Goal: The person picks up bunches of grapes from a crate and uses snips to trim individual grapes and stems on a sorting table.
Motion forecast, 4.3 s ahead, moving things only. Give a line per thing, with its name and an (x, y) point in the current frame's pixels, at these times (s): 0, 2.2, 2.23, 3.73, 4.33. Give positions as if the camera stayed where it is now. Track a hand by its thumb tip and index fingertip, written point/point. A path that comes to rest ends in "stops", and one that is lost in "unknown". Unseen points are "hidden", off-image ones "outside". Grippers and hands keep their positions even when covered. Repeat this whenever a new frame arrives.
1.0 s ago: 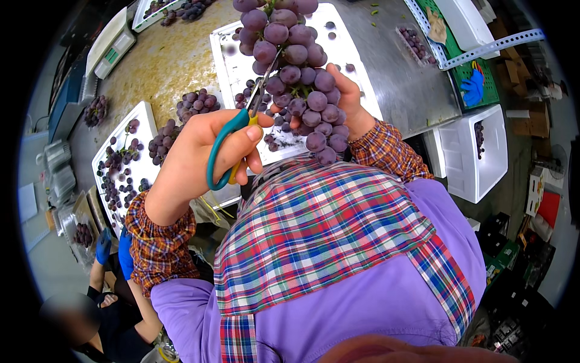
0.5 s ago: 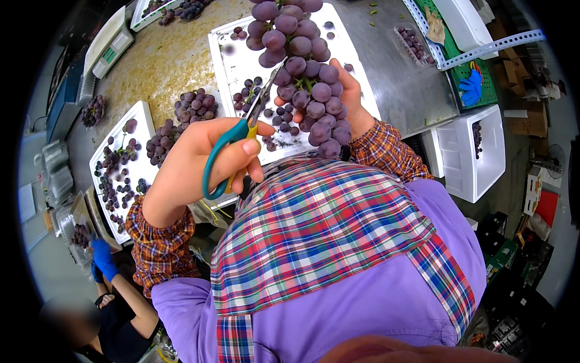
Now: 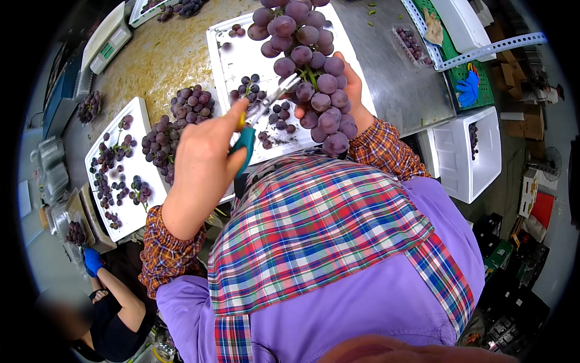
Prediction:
teal and yellow snips: (248, 124) (218, 104) (218, 104) (223, 107) (223, 115)
left hand: (242, 145)/(249, 106) (201, 127)/(220, 77) (203, 127)/(222, 77) (204, 111)/(222, 72) (205, 122)/(226, 82)
right hand: (339, 50)/(284, 63) (328, 47)/(274, 64) (329, 48)/(274, 64) (324, 49)/(266, 74) (329, 51)/(270, 69)

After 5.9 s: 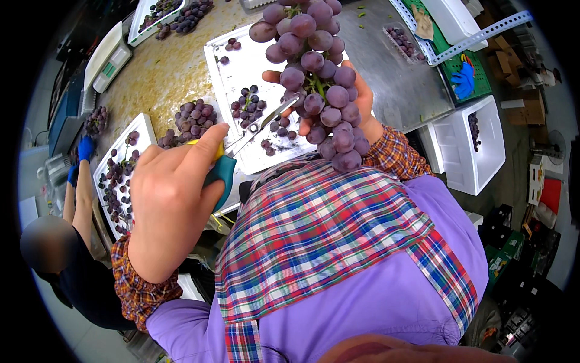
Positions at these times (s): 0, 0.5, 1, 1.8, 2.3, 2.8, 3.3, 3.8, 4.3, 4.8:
large purple grape bunch: (315, 77) (312, 75) (315, 79) (311, 81) (307, 82) (307, 81) (307, 80) (303, 81) stops
teal and yellow snips: (227, 153) (244, 155) (233, 134) (233, 115) (231, 114) (233, 117) (233, 115) (232, 117) (236, 118) (241, 122)
left hand: (211, 176)/(220, 128) (248, 177)/(244, 141) (237, 154)/(230, 115) (230, 134)/(226, 89) (221, 133)/(224, 90) (222, 135)/(225, 94) (224, 132)/(223, 90) (230, 128)/(222, 92) (228, 131)/(224, 93) (237, 137)/(235, 102)
right hand: (347, 57)/(288, 61) (342, 58)/(288, 64) (341, 58)/(284, 67) (334, 64)/(274, 81) (322, 62)/(265, 86) (321, 58)/(261, 79) (328, 60)/(266, 78) (324, 64)/(269, 90) (326, 63)/(269, 86) (321, 66)/(267, 92)

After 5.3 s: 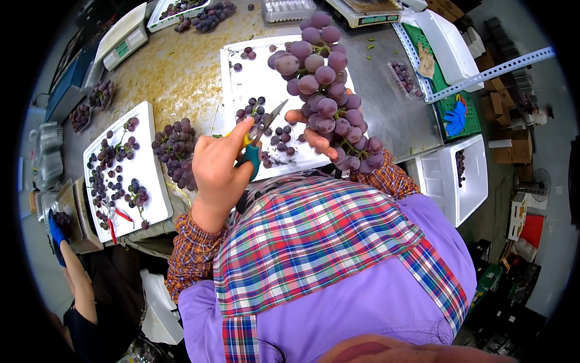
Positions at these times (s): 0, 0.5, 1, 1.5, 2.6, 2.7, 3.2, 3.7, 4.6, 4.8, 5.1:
large purple grape bunch: (326, 94) (333, 98) (334, 104) stops
teal and yellow snips: (251, 143) (238, 136) (269, 150) (287, 140) (296, 131) (298, 130) (300, 128) (298, 130) stops
left hand: (246, 150)/(250, 122) (248, 143)/(236, 117) (269, 176)/(271, 137) (290, 164)/(289, 135) (301, 155)/(300, 126) (303, 155)/(301, 126) (313, 148)/(316, 138) (307, 145)/(315, 141) (304, 159)/(302, 144) (301, 159)/(301, 141) (304, 154)/(302, 133)
right hand: (339, 86)/(292, 95) (358, 93)/(300, 103) (360, 100)/(306, 102) (364, 100)/(306, 114) (360, 99)/(306, 115) (361, 99)/(306, 116) (361, 100)/(305, 112) (358, 103)/(309, 109) (358, 106)/(312, 112) (363, 103)/(309, 113) (362, 104)/(314, 117)

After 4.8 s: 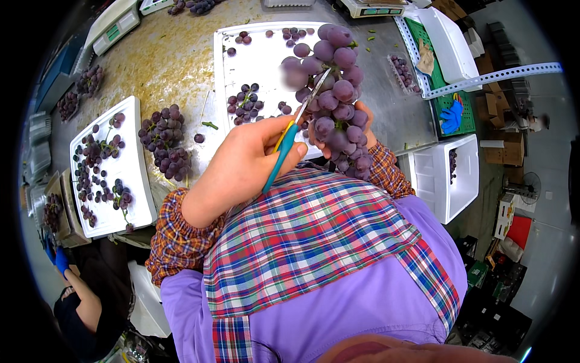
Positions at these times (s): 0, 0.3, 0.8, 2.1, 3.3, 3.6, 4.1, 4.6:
large purple grape bunch: (333, 98) (332, 98) (337, 96) (355, 88) (355, 111) (365, 126) (356, 114) (349, 80)
teal and yellow snips: (294, 123) (294, 122) (300, 120) (305, 118) (260, 42) (260, 74) (257, 88) (259, 67)
left hand: (298, 151)/(298, 132) (302, 147)/(300, 124) (305, 143)/(305, 111) (310, 140)/(306, 114) (277, 71)/(270, 41) (273, 98)/(269, 72) (281, 115)/(274, 82) (284, 81)/(272, 49)
right hand: (363, 96)/(306, 102) (362, 96)/(311, 107) (364, 94)/(311, 98) (380, 90)/(328, 81) (386, 110)/(364, 62) (408, 137)/(388, 96) (372, 73)/(327, 61) (377, 77)/(324, 64)

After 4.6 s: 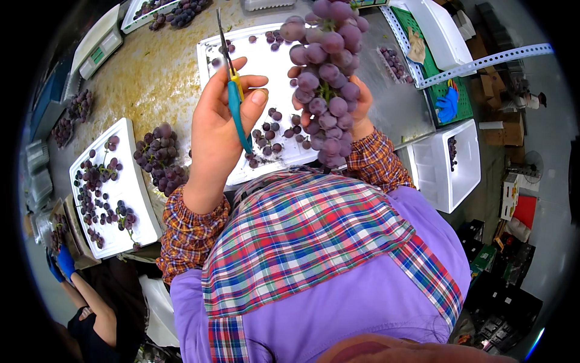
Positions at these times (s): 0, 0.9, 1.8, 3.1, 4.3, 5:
large purple grape bunch: (328, 80) (313, 76) (296, 77) (306, 82) stops
teal and yellow snips: (234, 82) (235, 121) (238, 117) (218, 177) (223, 156) (231, 159)
left hand: (258, 93)/(245, 61) (263, 139)/(242, 101) (268, 131)/(248, 98) (222, 192)/(225, 158) (213, 174)/(219, 148) (221, 174)/(220, 168)
right hand: (356, 73)/(301, 67) (351, 73)/(290, 55) (329, 60)/(285, 52) (338, 64)/(309, 43) (342, 58)/(297, 46) (344, 60)/(301, 45)

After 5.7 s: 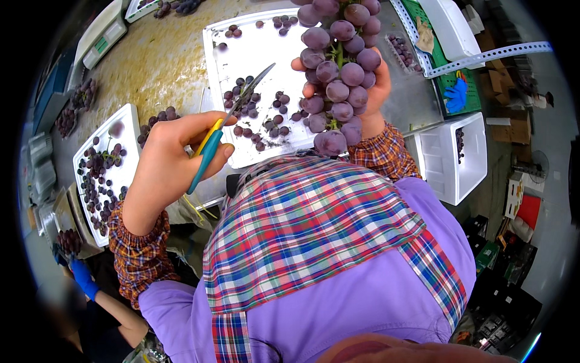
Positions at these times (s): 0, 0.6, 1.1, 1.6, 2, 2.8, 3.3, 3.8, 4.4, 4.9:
large purple grape bunch: (338, 68) (343, 66) (353, 62) (327, 60) (334, 69) (308, 61) (258, 65) (246, 82) (225, 99) (224, 100)
teal and yellow snips: (219, 127) (217, 121) (224, 124) (221, 73) (244, 67) (222, 65) (215, 67) (205, 74) (190, 109) (190, 111)
left hand: (225, 150)/(227, 124) (235, 144)/(234, 113) (244, 145)/(244, 118) (254, 86)/(235, 48) (282, 85)/(260, 42) (261, 71)/(230, 38) (229, 51)/(244, 31) (188, 71)/(226, 45) (174, 90)/(220, 60) (171, 91)/(222, 58)
right hand: (375, 50)/(315, 32) (374, 49)/(308, 40) (378, 50)/(316, 35) (362, 55)/(301, 44) (364, 59)/(299, 53) (341, 70)/(295, 42) (268, 97)/(291, 22) (265, 111)/(272, 30) (273, 113)/(259, 57) (280, 104)/(261, 64)

